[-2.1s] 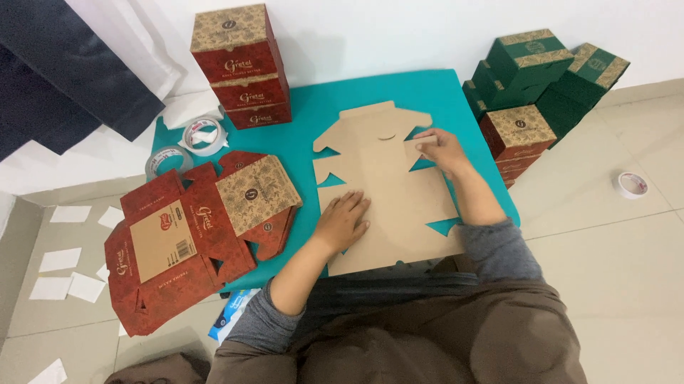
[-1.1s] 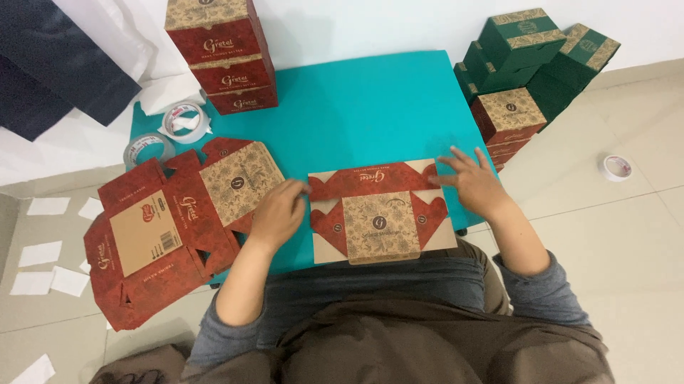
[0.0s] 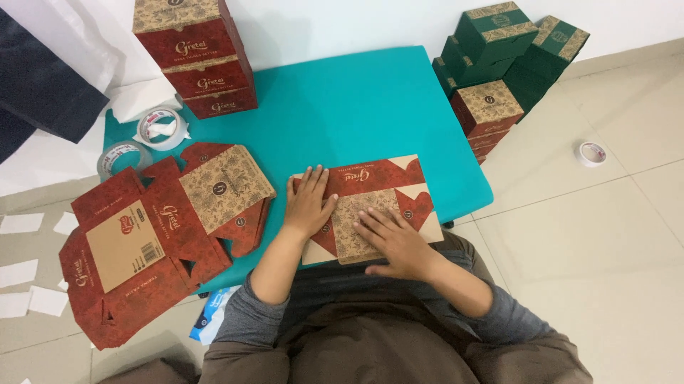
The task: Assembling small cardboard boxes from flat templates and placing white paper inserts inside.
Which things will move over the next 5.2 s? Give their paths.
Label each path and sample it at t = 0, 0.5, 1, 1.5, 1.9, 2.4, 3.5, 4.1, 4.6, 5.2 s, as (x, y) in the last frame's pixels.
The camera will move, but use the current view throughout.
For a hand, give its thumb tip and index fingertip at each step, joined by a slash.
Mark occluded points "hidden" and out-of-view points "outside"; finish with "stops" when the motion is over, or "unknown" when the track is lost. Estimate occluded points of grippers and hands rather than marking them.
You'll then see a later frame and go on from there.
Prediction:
red and tan cardboard box template: (364, 208) (366, 210) (362, 153) (385, 135) (362, 142) (366, 137) (363, 136) (365, 149) (353, 162) (339, 165)
left hand: (334, 197)/(327, 172) (323, 185)/(316, 161) (358, 230)/(362, 205) (360, 220)/(353, 192) (346, 203)/(347, 178) (352, 189)/(349, 164) (363, 199)/(365, 168) (348, 187)/(361, 165) (320, 161)/(331, 140) (363, 215)/(365, 190)
right hand: (366, 272)/(354, 222) (393, 259)/(365, 226) (423, 86)/(416, 84) (476, 139)/(485, 128) (452, 169)/(482, 133) (386, 177)/(384, 160) (370, 179)/(376, 151) (460, 173)/(460, 143) (409, 240)/(401, 221) (402, 170)/(404, 146)

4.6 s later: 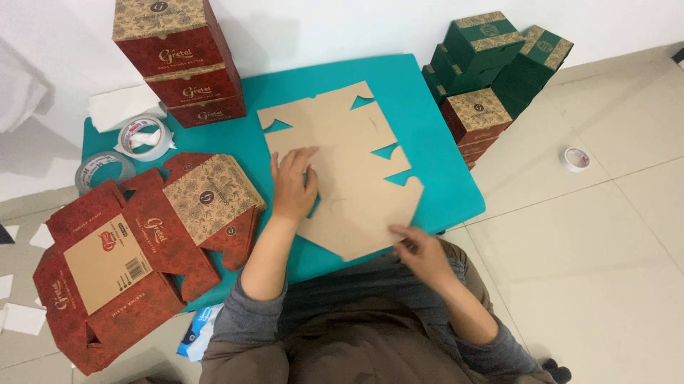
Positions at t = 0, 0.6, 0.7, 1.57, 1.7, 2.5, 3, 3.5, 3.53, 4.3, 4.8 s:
red and tan cardboard box template: (342, 169) (328, 171) (326, 170) (324, 169) (327, 169) (323, 175) (328, 170) (329, 166) stops
left hand: (308, 168)/(318, 146) (353, 221)/(355, 196) (353, 220)/(350, 189) (352, 221)/(342, 182) (347, 218)/(334, 177) (327, 236)/(309, 200) (295, 227)/(297, 195) (299, 197)/(273, 170) (300, 198)/(278, 173) (333, 239)/(318, 207) (332, 223)/(319, 195)
right hand: (399, 245)/(392, 226) (391, 175)/(393, 150) (377, 180)/(379, 147) (351, 213)/(348, 179) (352, 196)/(354, 161) (374, 268)/(362, 209) (386, 208)/(386, 206) (378, 176)/(385, 165) (378, 177)/(384, 163) (343, 228)/(348, 199) (329, 222)/(335, 192)

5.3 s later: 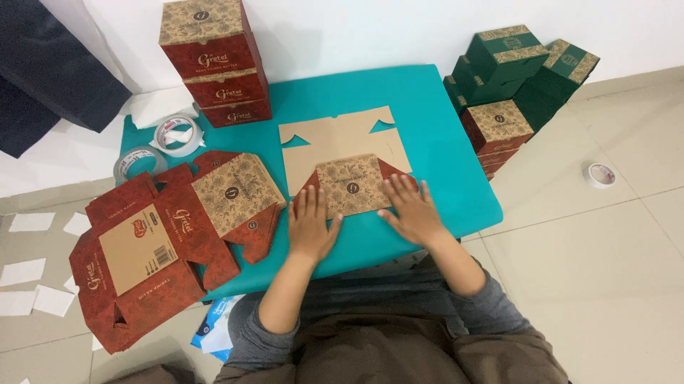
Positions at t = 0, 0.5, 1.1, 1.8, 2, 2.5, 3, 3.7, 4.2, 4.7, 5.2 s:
red and tan cardboard box template: (346, 165) (355, 159) (371, 163) (391, 166) (391, 166) (390, 167) (391, 166) (394, 162) (371, 157) (371, 165) (375, 159)
left hand: (340, 215)/(322, 190) (328, 185)/(321, 147) (299, 219)/(316, 204) (331, 235)/(330, 216) (330, 232)/(331, 215) (336, 239)/(340, 220) (336, 238)/(339, 221) (311, 189)/(311, 177) (337, 224)/(339, 221) (369, 236)/(380, 225) (320, 182)/(304, 162)
right hand: (378, 208)/(386, 182) (394, 188)/(405, 164) (395, 227)/(389, 228) (359, 227)/(352, 223) (361, 219)/(351, 211) (343, 232)/(350, 201) (353, 235)/(365, 200) (357, 239)/(377, 206) (379, 206)/(395, 185) (443, 170)/(438, 156) (446, 204)/(466, 178)

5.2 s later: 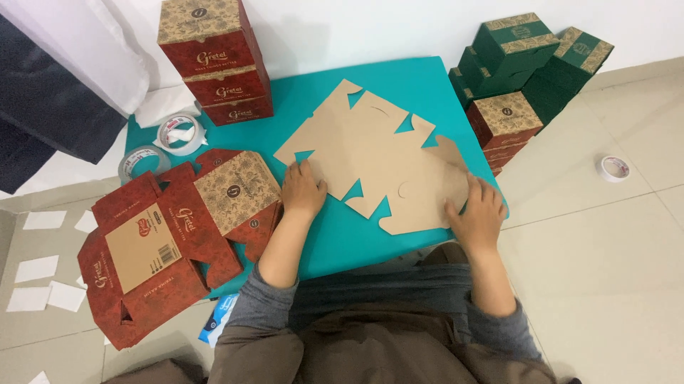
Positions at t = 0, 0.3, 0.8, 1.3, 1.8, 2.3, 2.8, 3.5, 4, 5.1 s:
red and tan cardboard box template: (376, 158) (379, 157) (356, 163) (323, 192) (309, 199) stops
left hand: (321, 182)/(304, 162) (327, 173)/(309, 153) (309, 183)/(311, 163) (283, 250)/(275, 235) (379, 248)/(382, 226) (397, 244)/(396, 217) (394, 244)/(392, 216) (362, 260)/(362, 230) (360, 210)/(356, 207) (363, 238)/(365, 206)
right hand: (448, 203)/(469, 177) (443, 213)/(465, 190) (437, 199)/(445, 176) (406, 195)/(399, 164) (400, 224)/(393, 197) (392, 225)/(391, 194) (392, 224)/(390, 193) (390, 251)/(397, 218) (395, 213)/(404, 215) (368, 247)/(371, 214)

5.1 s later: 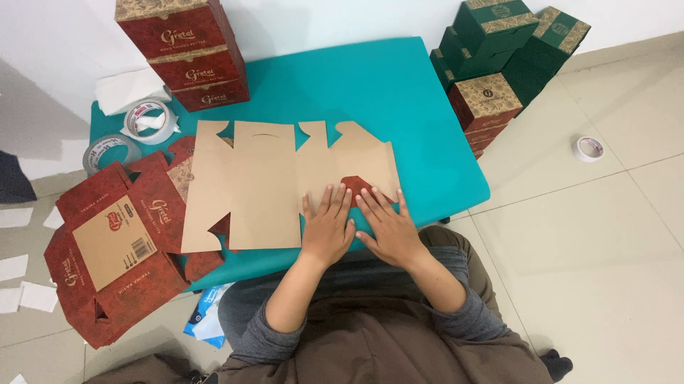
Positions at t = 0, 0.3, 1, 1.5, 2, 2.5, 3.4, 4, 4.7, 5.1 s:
red and tan cardboard box template: (292, 185) (290, 184) (316, 171) (319, 164) (323, 160) (331, 158) (334, 156) (328, 157) stops
left hand: (350, 222)/(350, 191) (347, 229)/(340, 199) (272, 242)/(266, 223) (274, 231)/(276, 212) (352, 228)/(352, 221) (290, 215)/(277, 201) (319, 213)/(297, 181) (322, 216)/(296, 181) (329, 216)/(321, 193) (349, 208)/(338, 175)
right hand: (355, 232)/(357, 199) (368, 217)/(378, 188) (414, 146)/(408, 140) (329, 252)/(321, 226) (399, 191)/(396, 190) (416, 178)/(406, 169) (388, 188)/(400, 160) (376, 207)/(367, 171) (367, 222)/(364, 189) (377, 229)/(374, 190)

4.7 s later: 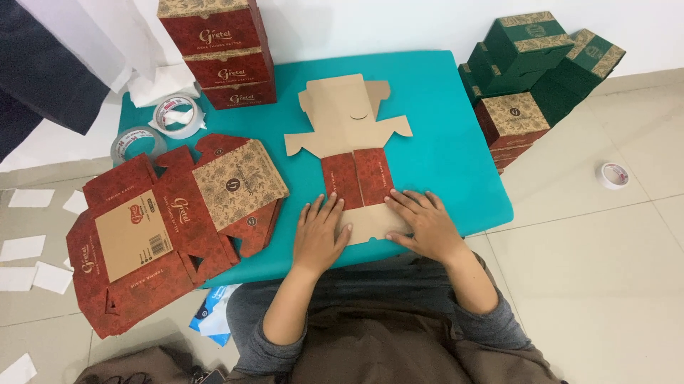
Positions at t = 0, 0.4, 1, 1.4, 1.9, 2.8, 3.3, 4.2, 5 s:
red and tan cardboard box template: (353, 162) (352, 167) (351, 168) (357, 174) (368, 180) (370, 180) (369, 179) (371, 178) (371, 161)
left hand: (349, 226)/(342, 202) (369, 219)/(360, 185) (402, 185)/(383, 174) (376, 208)/(371, 209) (383, 224)/(378, 229) (383, 214)/(383, 210) (383, 216)/(383, 212) (384, 221)/(387, 220) (320, 217)/(333, 207)
right hand: (387, 235)/(386, 201) (396, 243)/(396, 203) (409, 219)/(409, 197) (390, 244)/(409, 212) (395, 228)/(403, 220) (399, 229)/(404, 221) (400, 224)/(403, 217) (393, 197)/(394, 194) (434, 199)/(426, 196)

